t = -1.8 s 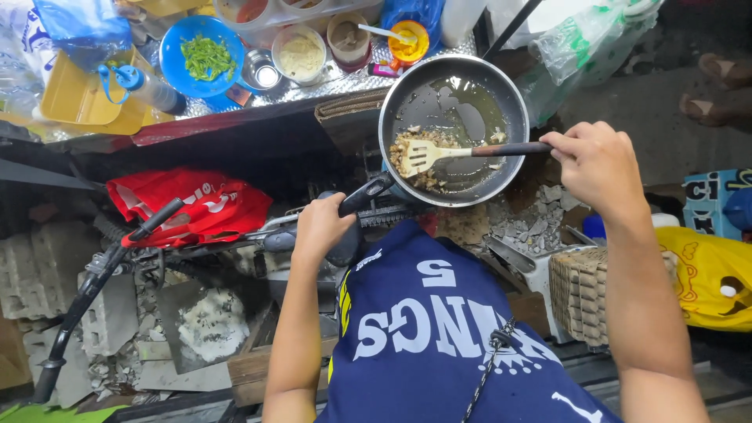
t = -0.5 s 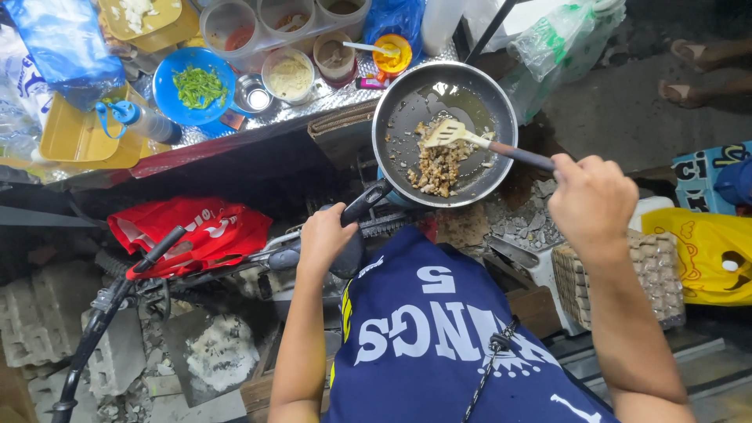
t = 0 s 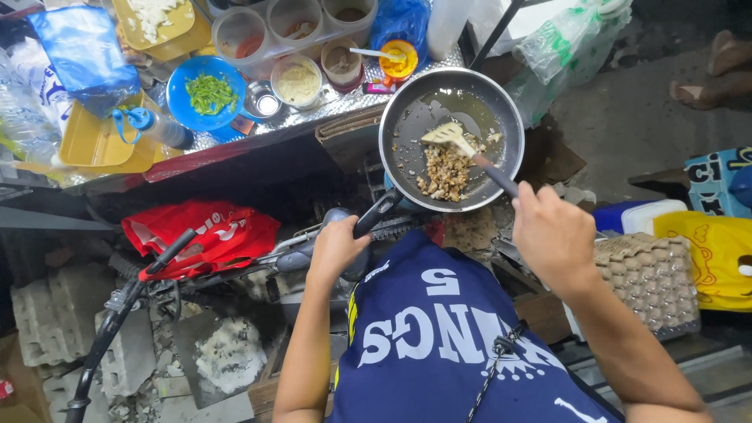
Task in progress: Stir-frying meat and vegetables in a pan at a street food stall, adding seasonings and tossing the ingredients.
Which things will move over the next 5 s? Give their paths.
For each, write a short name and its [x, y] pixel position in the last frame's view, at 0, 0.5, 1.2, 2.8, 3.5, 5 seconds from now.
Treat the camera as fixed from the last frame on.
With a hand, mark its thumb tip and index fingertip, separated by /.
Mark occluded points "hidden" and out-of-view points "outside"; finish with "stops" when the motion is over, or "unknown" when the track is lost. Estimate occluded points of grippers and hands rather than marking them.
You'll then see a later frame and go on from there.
slotted spatula with dark handle: [476, 157] [486, 174] [522, 169] hidden [518, 169] [440, 182]
yellow tub of chopped onions: [155, 21] [155, 21] [155, 21] [155, 21] outside [375, 191]
left hand: [369, 239]/[359, 228] [374, 238]/[363, 232] [380, 232]/[362, 233] [156, 43]/[165, 56] [135, 18]/[149, 21] [338, 244]/[325, 215]
right hand: [518, 204]/[521, 192] [522, 224]/[527, 210] [559, 217]/[562, 198] unknown

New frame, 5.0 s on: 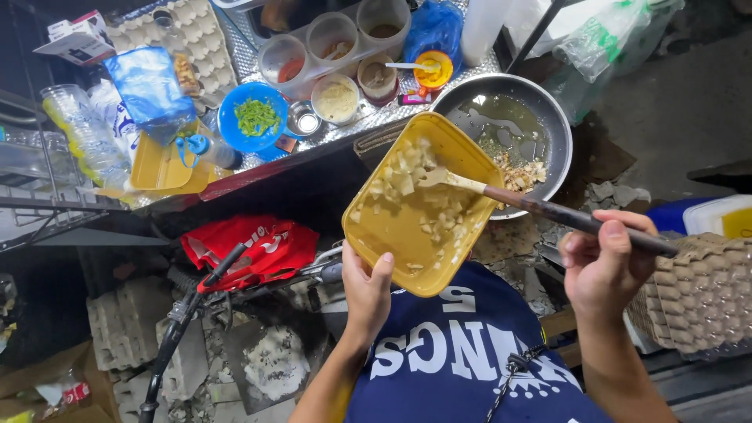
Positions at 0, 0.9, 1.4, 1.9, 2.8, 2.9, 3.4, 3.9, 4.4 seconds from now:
slotted spatula with dark handle: [486, 190] [496, 187] [540, 175] [609, 155] [554, 149] [550, 148] [571, 170] [494, 193] [500, 186]
yellow tub of chopped onions: [423, 202] [417, 190] [427, 186] [389, 189] [372, 200] [372, 200] [391, 198] [418, 196] [414, 192]
left hand: [389, 254]/[374, 227] [384, 233]/[373, 224] [396, 225]/[381, 212] [362, 237]/[353, 228] [343, 246]/[334, 229] [343, 243]/[334, 228] [363, 237]/[350, 226] [393, 243]/[377, 226] [382, 239]/[370, 226]
right hand: [610, 224]/[599, 221] [613, 227]/[602, 224] [665, 220]/[648, 212] [731, 214]/[716, 210] [572, 189]/[570, 187] [564, 202]/[560, 198] [725, 236]/[714, 229] [621, 204]/[605, 209] [625, 210]/[611, 211]

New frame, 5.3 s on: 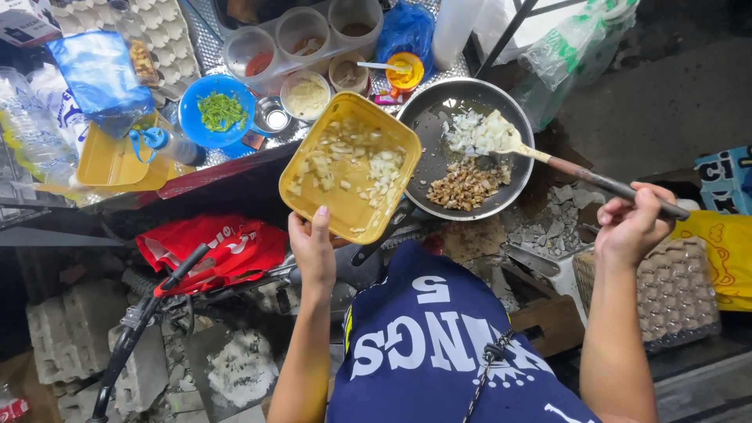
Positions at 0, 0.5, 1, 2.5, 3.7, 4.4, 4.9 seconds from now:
slotted spatula with dark handle: [548, 159] [546, 162] [561, 161] [548, 159] [519, 196] [504, 174] [511, 152]
yellow tub of chopped onions: [350, 167] [348, 171] [353, 170] [159, 94] [145, 24] [160, 47] [160, 47]
left hand: [323, 209]/[315, 203] [321, 212]/[313, 205] [325, 210]/[318, 204] [163, 131]/[165, 129] [139, 51]/[145, 60] [389, 235]/[380, 221] [400, 236]/[386, 231]
right hand: [641, 192]/[635, 191] [637, 192]/[631, 191] [656, 199]/[648, 198] [638, 236]/[630, 227] [549, 286]/[556, 257] [543, 223]/[545, 210] [550, 191]/[552, 177]

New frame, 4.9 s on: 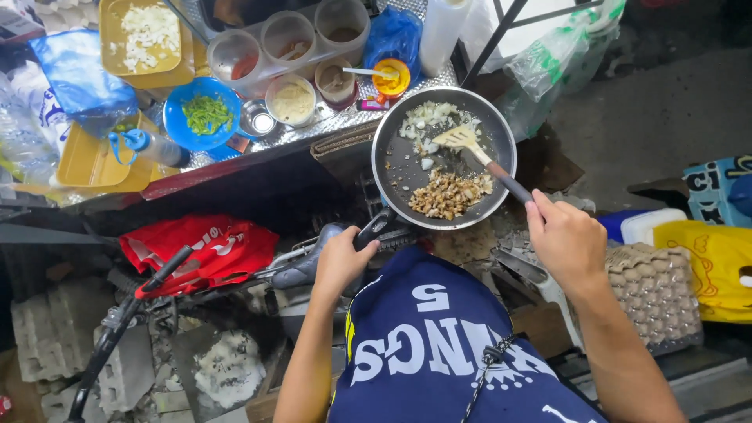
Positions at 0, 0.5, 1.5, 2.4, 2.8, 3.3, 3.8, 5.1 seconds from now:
slotted spatula with dark handle: [489, 165] [517, 155] [466, 140] [477, 160] [503, 165] [535, 147] [478, 148] [510, 162]
left hand: [377, 245]/[365, 239] [379, 243]/[363, 237] [375, 244]/[365, 246] [372, 242]/[360, 242] [373, 241]/[361, 242] [374, 240]/[361, 237] [373, 242]/[362, 241] [286, 199]/[288, 185]
right hand: [526, 204]/[528, 190] [577, 195]/[574, 182] [534, 127]/[527, 124] [511, 195]/[525, 207] [555, 201]/[561, 208] [609, 140]/[600, 134] [547, 140]/[541, 134] [562, 218]/[566, 204]

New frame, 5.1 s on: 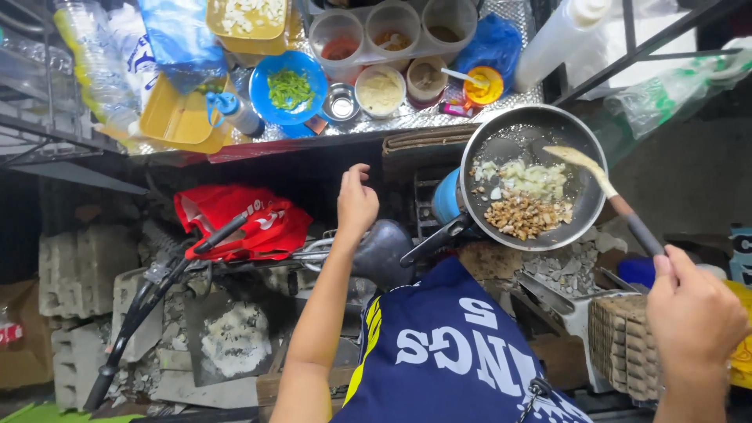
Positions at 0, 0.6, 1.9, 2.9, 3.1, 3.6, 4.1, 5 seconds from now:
slotted spatula with dark handle: [612, 195] [612, 228] [601, 235] [603, 232] [600, 231] [600, 232] [608, 234] [569, 186]
sauce bottle with blue cap: [239, 114] [239, 114] [500, 144] [500, 140] [499, 141] [497, 140] [441, 120] [241, 114]
left hand: [367, 189]/[371, 176] [263, 117]/[227, 124] [474, 157]/[479, 126] [475, 155]/[477, 123] [475, 157]/[478, 122] [473, 158]/[473, 124] [439, 153]/[420, 115] [264, 115]/[227, 117]
right hand: [665, 263]/[669, 249] [647, 293]/[653, 287] [637, 301]/[641, 291] [640, 296]/[644, 286] [638, 295]/[642, 286] [637, 295]/[641, 286] [648, 296]/[657, 287] [611, 240]/[619, 231]

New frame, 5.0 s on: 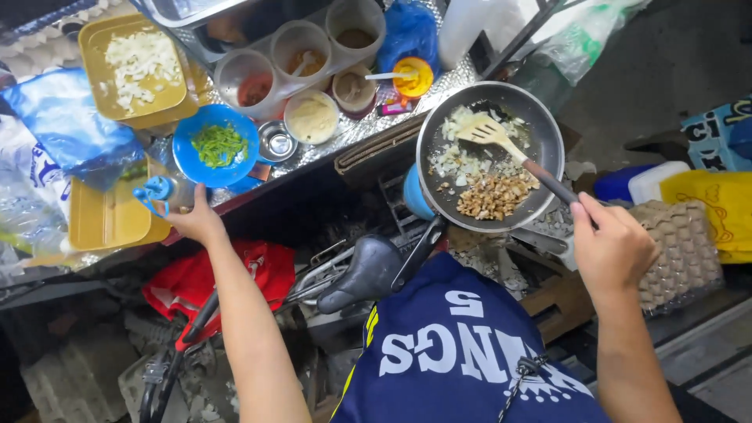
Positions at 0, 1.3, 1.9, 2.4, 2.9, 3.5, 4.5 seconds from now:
slotted spatula with dark handle: [524, 161] [540, 170] [581, 160] [533, 180] [537, 167] [544, 160] [563, 157]
blue plate of chopped green chilies: [216, 146] [226, 151] [366, 164] [451, 155] [454, 139] [448, 125] [442, 122]
left hand: [198, 183]/[160, 198] [229, 195]/[225, 183] [328, 195]/[340, 203] [414, 173]/[415, 150] [419, 151]/[414, 146] [415, 136]/[416, 139] [403, 134]/[405, 147]
right hand: [580, 203]/[585, 192] [592, 213]/[599, 199] [664, 210]/[667, 200] [611, 215]/[615, 210] [609, 203]/[612, 199] [614, 193]/[621, 188] [637, 197]/[642, 192]

